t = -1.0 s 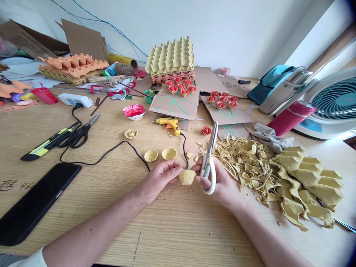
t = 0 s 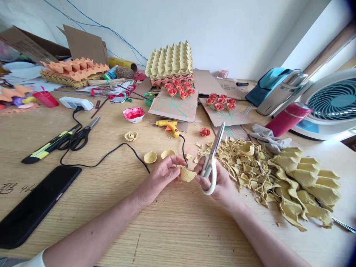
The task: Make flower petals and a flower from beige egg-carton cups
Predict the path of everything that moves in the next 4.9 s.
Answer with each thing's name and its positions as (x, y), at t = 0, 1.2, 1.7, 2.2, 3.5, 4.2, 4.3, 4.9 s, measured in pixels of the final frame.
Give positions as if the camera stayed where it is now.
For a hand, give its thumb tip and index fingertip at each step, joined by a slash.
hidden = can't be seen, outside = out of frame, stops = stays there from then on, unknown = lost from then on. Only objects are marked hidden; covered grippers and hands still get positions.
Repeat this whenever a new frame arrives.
white-handled scissors: (211, 158) (201, 165) (201, 162) (210, 157) (198, 173) (198, 173) (198, 173) (200, 171)
beige egg-carton cup: (187, 174) (180, 165) (183, 175) (186, 170) (179, 161) (181, 166) stops
left hand: (182, 168)/(185, 164) (186, 177)/(184, 158) (187, 183)/(189, 165) (188, 175)/(187, 163) (178, 170)/(178, 152) (181, 174)/(178, 159) (180, 174)/(178, 158) (176, 172)/(179, 157)
right hand: (195, 177)/(200, 167) (194, 177)/(201, 178) (187, 182)/(191, 171) (196, 172)/(199, 166) (194, 179)/(202, 180) (197, 181)/(204, 182) (197, 181)/(205, 182) (198, 177)/(210, 184)

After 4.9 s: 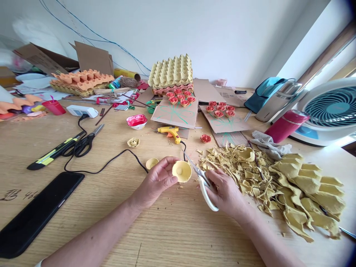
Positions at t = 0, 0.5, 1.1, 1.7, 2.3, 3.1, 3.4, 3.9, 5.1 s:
left hand: (178, 178)/(180, 163) (174, 168)/(181, 160) (183, 176)/(181, 162) (185, 181)/(186, 168) (180, 178)/(184, 165) (174, 171)/(179, 164) (177, 174)/(182, 166) (173, 168)/(180, 164) (171, 167)/(178, 164)
right hand: (199, 184)/(212, 190) (199, 183)/(206, 188) (197, 188)/(208, 191) (197, 192)/(203, 187) (198, 194)/(208, 193) (199, 190)/(209, 192) (199, 192)/(204, 189) (198, 193)/(209, 195) (200, 192)/(211, 196)

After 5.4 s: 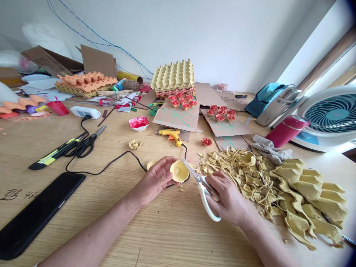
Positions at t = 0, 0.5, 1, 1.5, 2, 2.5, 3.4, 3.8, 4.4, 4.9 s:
white-handled scissors: (201, 182) (201, 183) (202, 185) (201, 183) (201, 185) (200, 185) (216, 168) (212, 170) (201, 175) (204, 175)
beige egg-carton cup: (180, 171) (182, 177) (179, 174) (182, 180) (177, 177) (176, 176) (186, 181) (192, 189) (191, 199) (190, 199)
left hand: (173, 173)/(178, 162) (176, 175)/(183, 167) (172, 168)/(179, 165) (177, 173)/(184, 171) (172, 166)/(180, 170) (172, 165)/(179, 170) (180, 175)/(187, 176) (186, 179)/(189, 179) (187, 190)/(187, 193) (183, 183)/(186, 188)
right hand: (201, 193)/(213, 197) (201, 196)/(210, 197) (202, 195)/(214, 200) (200, 195)/(207, 193) (201, 195)/(213, 200) (201, 195)/(210, 197) (201, 187)/(202, 175) (197, 193)/(199, 178) (192, 200)/(194, 184) (194, 201)/(197, 186)

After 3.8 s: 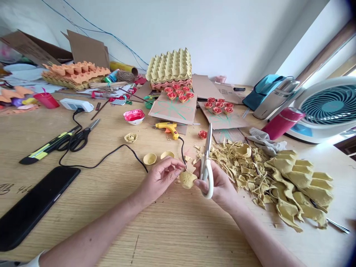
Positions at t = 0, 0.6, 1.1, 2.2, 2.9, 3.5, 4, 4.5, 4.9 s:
white-handled scissors: (207, 161) (197, 167) (200, 166) (210, 161) (208, 160) (206, 162) stops
beige egg-carton cup: (187, 179) (187, 190) (186, 189) (189, 180) (189, 181) (186, 183) (188, 183) stops
left hand: (181, 170)/(185, 170) (182, 181)/(183, 184) (179, 175)/(181, 179) (179, 167)/(180, 176) (184, 180)/(183, 180) (187, 183)/(178, 184) (184, 179)/(183, 185) (182, 180)/(184, 181) (181, 181)/(185, 182)
right hand: (192, 184)/(195, 169) (187, 190)/(189, 175) (189, 191)/(192, 177) (196, 184)/(199, 170) (195, 182)/(197, 169) (192, 185)/(194, 171) stops

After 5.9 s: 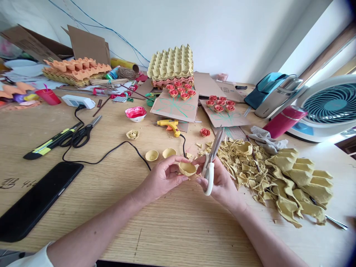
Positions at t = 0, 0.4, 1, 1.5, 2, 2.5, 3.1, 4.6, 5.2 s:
white-handled scissors: (211, 161) (199, 172) (198, 172) (199, 173) (199, 174) (200, 172) (204, 165) (196, 174) (200, 169)
beige egg-carton cup: (187, 169) (181, 162) (180, 162) (181, 163) (183, 162) (180, 162) stops
left hand: (191, 179)/(190, 164) (187, 173)/(186, 157) (184, 171)/(182, 155) (185, 173)/(185, 158) (186, 174)/(184, 157) (184, 172)/(182, 156) (183, 170)/(179, 151) (184, 172)/(178, 156) (184, 172)/(178, 155)
right hand: (196, 179)/(198, 165) (199, 182)/(203, 175) (199, 181)/(204, 176) (201, 181)/(206, 176) (201, 182)/(207, 179) (204, 176)/(211, 181) (201, 171)/(208, 175) (196, 183)/(204, 185) (197, 175)/(203, 182)

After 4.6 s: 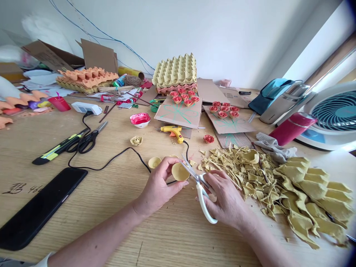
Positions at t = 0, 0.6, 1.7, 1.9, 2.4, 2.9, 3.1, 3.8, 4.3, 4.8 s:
white-handled scissors: (200, 183) (204, 178) (211, 166) (209, 166) (212, 166) (210, 166) (209, 167) (202, 182) stops
beige egg-carton cup: (181, 171) (182, 170) (191, 182) (192, 182) (192, 184) (192, 183) (191, 180) (183, 169) (183, 170) (185, 172)
left hand: (187, 182)/(182, 165) (187, 181)/(182, 164) (192, 194)/(196, 173) (194, 193)/(197, 170) (188, 177)/(195, 175) (189, 176)/(196, 173) (187, 176)/(196, 173) (183, 175)/(188, 164) (183, 177)/(188, 163) (186, 181)/(189, 164)
right hand: (200, 194)/(208, 196) (201, 184)/(207, 192) (199, 183)/(200, 171) (197, 186)/(199, 173) (199, 185)/(201, 173) (196, 186)/(200, 173) (196, 186)/(199, 174) (197, 189)/(207, 196) (199, 190)/(208, 191) (201, 192)/(210, 193)

